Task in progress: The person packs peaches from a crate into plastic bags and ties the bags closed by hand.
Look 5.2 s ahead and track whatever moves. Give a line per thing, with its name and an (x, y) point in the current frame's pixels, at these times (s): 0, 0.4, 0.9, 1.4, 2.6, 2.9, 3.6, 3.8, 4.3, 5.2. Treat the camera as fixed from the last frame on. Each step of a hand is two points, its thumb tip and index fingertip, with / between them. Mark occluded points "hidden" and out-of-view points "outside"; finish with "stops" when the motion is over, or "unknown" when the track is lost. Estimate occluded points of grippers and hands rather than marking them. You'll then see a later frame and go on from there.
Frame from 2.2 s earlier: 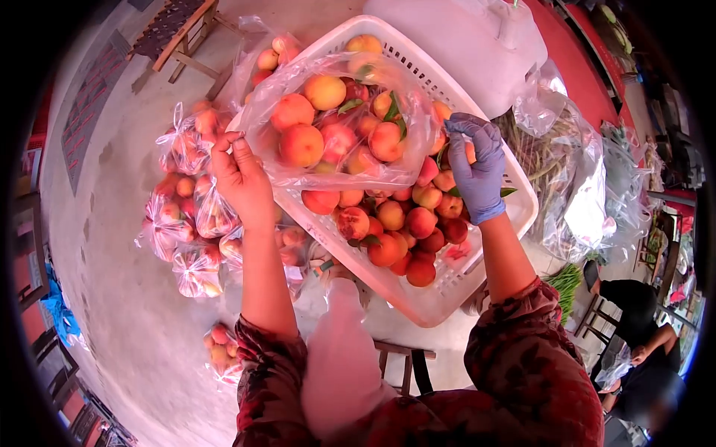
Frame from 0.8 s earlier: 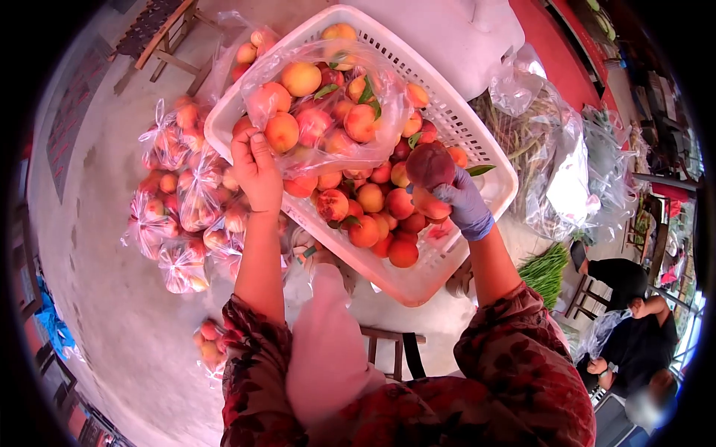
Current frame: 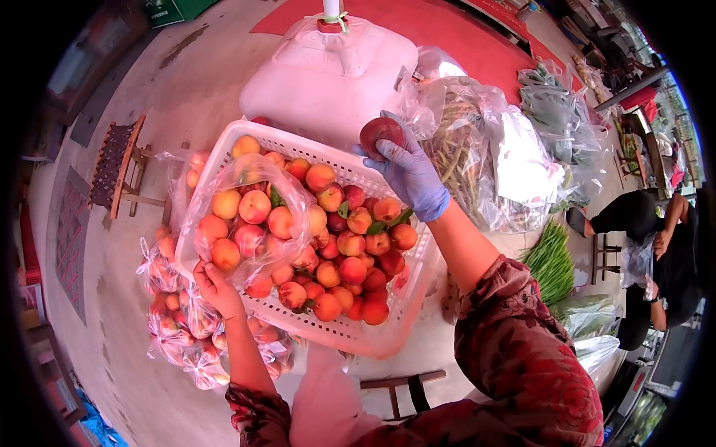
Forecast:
dark red peach: (381, 136) (456, 77) (459, 78) hidden hidden hidden hidden hidden hidden hidden
red-orange peach: (261, 121) (261, 121) (261, 121) (261, 121) (257, 105) (256, 101) (386, 169) (404, 187) (441, 137) (461, 68)
left hand: (207, 265)/(209, 262) (207, 263)/(207, 260) (206, 259)/(207, 257) (209, 267)/(209, 264) (214, 265)/(213, 263) (215, 267)/(214, 264) (213, 266)/(198, 268) (285, 249)/(255, 237) (452, 144)/(433, 117) (473, 72)/(454, 61)
right hand: (385, 146)/(385, 115) (456, 76)/(456, 66) (461, 70)/(463, 75) (442, 87)/(434, 75) (253, 122)/(247, 114) (256, 113)/(249, 92) (410, 140)/(362, 172) (430, 159)/(386, 184) (474, 125)/(464, 121) (477, 109)/(485, 94)

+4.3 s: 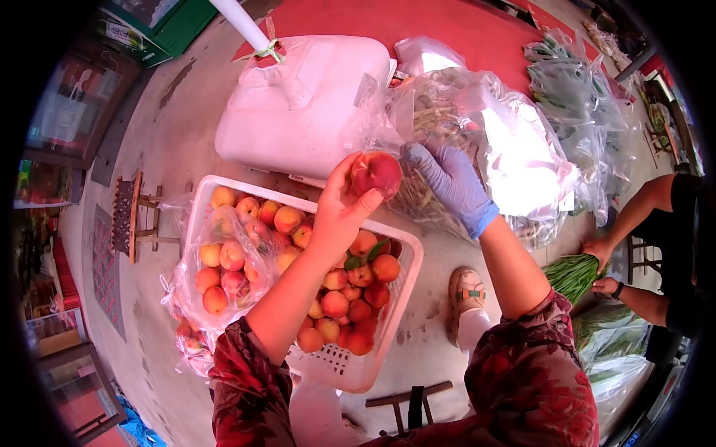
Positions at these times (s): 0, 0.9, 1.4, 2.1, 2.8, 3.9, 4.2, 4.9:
clear plastic bag of peaches: (226, 266) (226, 266) (226, 266) (226, 266) (226, 266) (212, 287) (209, 288) (203, 286)
red-orange peach: (376, 174) (433, 59) hidden hidden hidden hidden hidden hidden
red and yellow peach: hidden hidden hidden hidden hidden (212, 331) (201, 301) hidden
deep red peach: hidden hidden hidden hidden hidden (197, 321) (192, 280) hidden
left hand: (377, 190)/(360, 154) (449, 62)/(424, 53) (443, 78)/(439, 72) (314, 171)/(320, 163) (231, 324)/(241, 317) (198, 326)/(197, 324) (193, 326)/(194, 324) (155, 304)/(159, 302)
right hand: (411, 153)/(412, 143) (454, 111)/(463, 87) (450, 112)/(453, 91) (421, 139)/(422, 117) (280, 280)/(280, 244) (217, 349)/(208, 314) (212, 311)/(191, 283) (186, 304)/(188, 273)

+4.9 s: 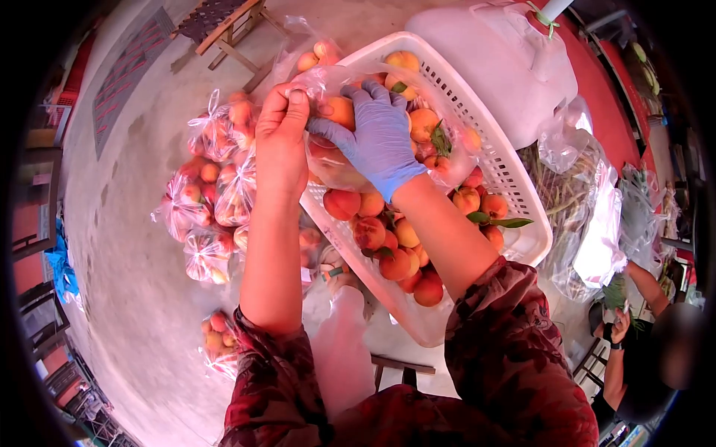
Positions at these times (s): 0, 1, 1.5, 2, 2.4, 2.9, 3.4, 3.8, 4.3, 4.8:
clear plastic bag of peaches: (386, 129) (478, 224) (471, 269) (443, 259) (436, 258) (429, 265) (480, 305) (473, 317) (460, 283) (511, 344)
deep red peach: hidden (529, 228) (474, 263) hidden hidden hidden hidden hidden hidden hidden
pair of red-orange peaches: hidden hidden hidden hidden (375, 146) (433, 195) (475, 261) hidden hidden hidden
left hand: (300, 90)/(313, 91) (311, 261)/(358, 206) (411, 313)/(436, 297) (376, 228)/(401, 214) (383, 229)/(404, 216) (364, 241)/(390, 225) (441, 322)/(449, 311) (443, 322)/(439, 330) (435, 344)/(433, 353) (474, 368)/(481, 359)
right hand: (316, 130)/(352, 97) (672, 239)/(666, 250) (580, 223)/(565, 214) (467, 145)/(465, 122) (378, 165)/(387, 136) (463, 202)/(425, 184) (474, 289)/(470, 264) (546, 306)/(591, 283) (522, 232)/(531, 223) (640, 347)/(627, 358)

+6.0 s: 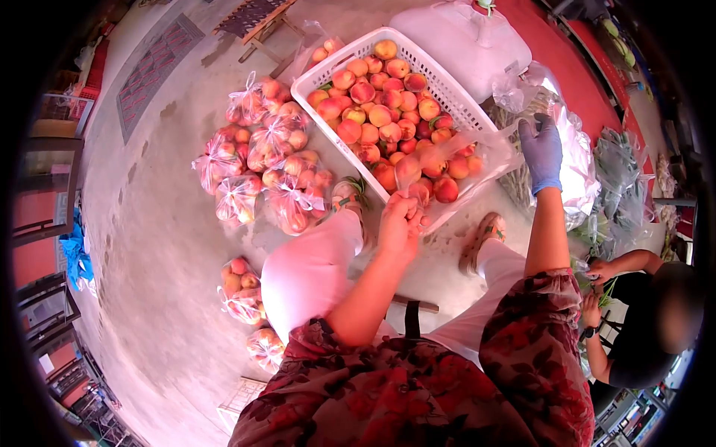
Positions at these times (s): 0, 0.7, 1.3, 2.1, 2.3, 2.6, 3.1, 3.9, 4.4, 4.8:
clear plastic bag of peaches: (445, 170) (416, 150) (428, 139) (434, 165) (433, 155) (423, 136) (422, 146) (423, 133) (416, 157) (419, 162)
yellow-orange peach: hidden hidden hidden hidden hidden hidden (403, 111) (423, 140) (437, 163) (412, 170)
left hand: (413, 200)/(413, 190) (381, 189)/(390, 183) (382, 178)/(386, 170) (406, 193)/(407, 170) (397, 193)/(403, 170) (376, 183)/(380, 163) (383, 180)/(387, 163) (382, 180)/(388, 166) (383, 173)/(387, 154) (396, 176)/(405, 157)
right hand: (530, 119)/(539, 113) (367, 148)/(366, 129) (350, 124)/(349, 104) (436, 176)/(447, 170) (411, 156)/(414, 146) (383, 127)/(377, 98) (400, 117)/(405, 104) (384, 148)/(394, 139) (437, 141)/(426, 136) (438, 160)/(449, 128)

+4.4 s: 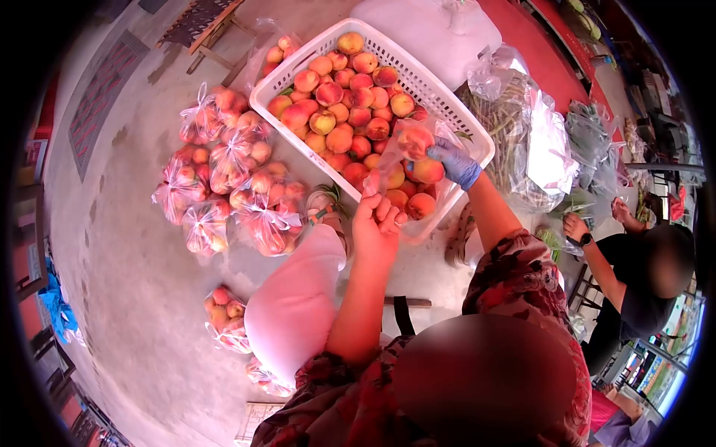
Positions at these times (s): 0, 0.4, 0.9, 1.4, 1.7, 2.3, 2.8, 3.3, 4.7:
clear plastic bag of peaches: (412, 173) (416, 179) (465, 184) (466, 164) (435, 148) (412, 140) (422, 142) (423, 142) (473, 135)
yellow-orange peach: (426, 170) (409, 189) (428, 199) hidden hidden hidden hidden hidden hidden
red and yellow mottled peach: hidden hidden hidden hidden hidden hidden (395, 192) (442, 176) (485, 121)
left hand: (377, 196)/(377, 171) (393, 199)/(398, 173) (404, 191)/(405, 181) (372, 104)/(370, 101) (353, 107)/(350, 109) (348, 97)/(344, 92) (358, 102)/(355, 101) (379, 109)/(376, 113) (451, 117)/(439, 107)
right hand: (426, 147)/(411, 141) (429, 168)/(440, 134) (544, 141)/(530, 136) (548, 133)/(532, 111) (508, 105)/(490, 95) (373, 187)/(386, 181) (402, 187)/(390, 183) (469, 176)/(431, 141) (494, 115)/(485, 115)

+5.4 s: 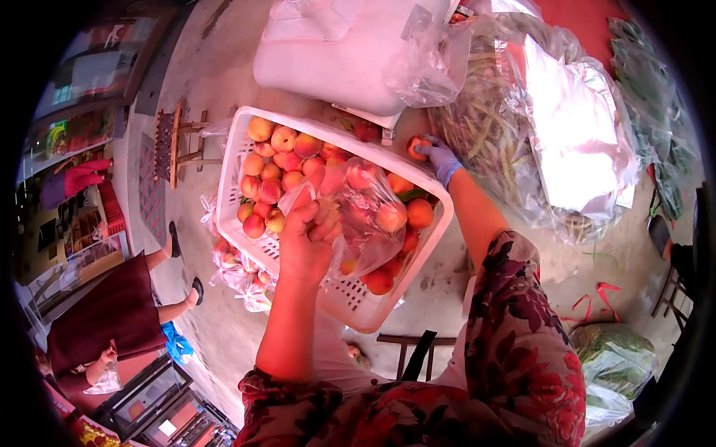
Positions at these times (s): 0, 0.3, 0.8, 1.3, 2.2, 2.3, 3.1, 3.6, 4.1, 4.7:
clear plastic bag of peaches: (356, 212) (354, 214) (324, 263) (281, 303) (275, 304) (279, 302) (270, 313) (261, 327) (270, 308) (296, 334)
orange-red peach: hidden hidden hidden (364, 301) (364, 301) (364, 301) (282, 258) (253, 325) (262, 299) hidden
left hand: (313, 204)/(323, 171) (301, 204)/(315, 174) (275, 282)/(285, 259) (225, 299)/(230, 289) (219, 280)/(220, 281) (223, 281)/(223, 282) (225, 291)/(227, 294) (220, 305)/(219, 303) (218, 304)/(220, 298) (256, 300)/(267, 282)
right hand: (414, 145)/(422, 136) (413, 157)/(417, 145) (362, 230)/(358, 213) (305, 254)/(297, 245) (309, 300)/(330, 279) (324, 322)/(339, 309) (279, 266)/(284, 231) (288, 258)/(289, 231) (278, 237)/(265, 240) (275, 331)/(269, 311)

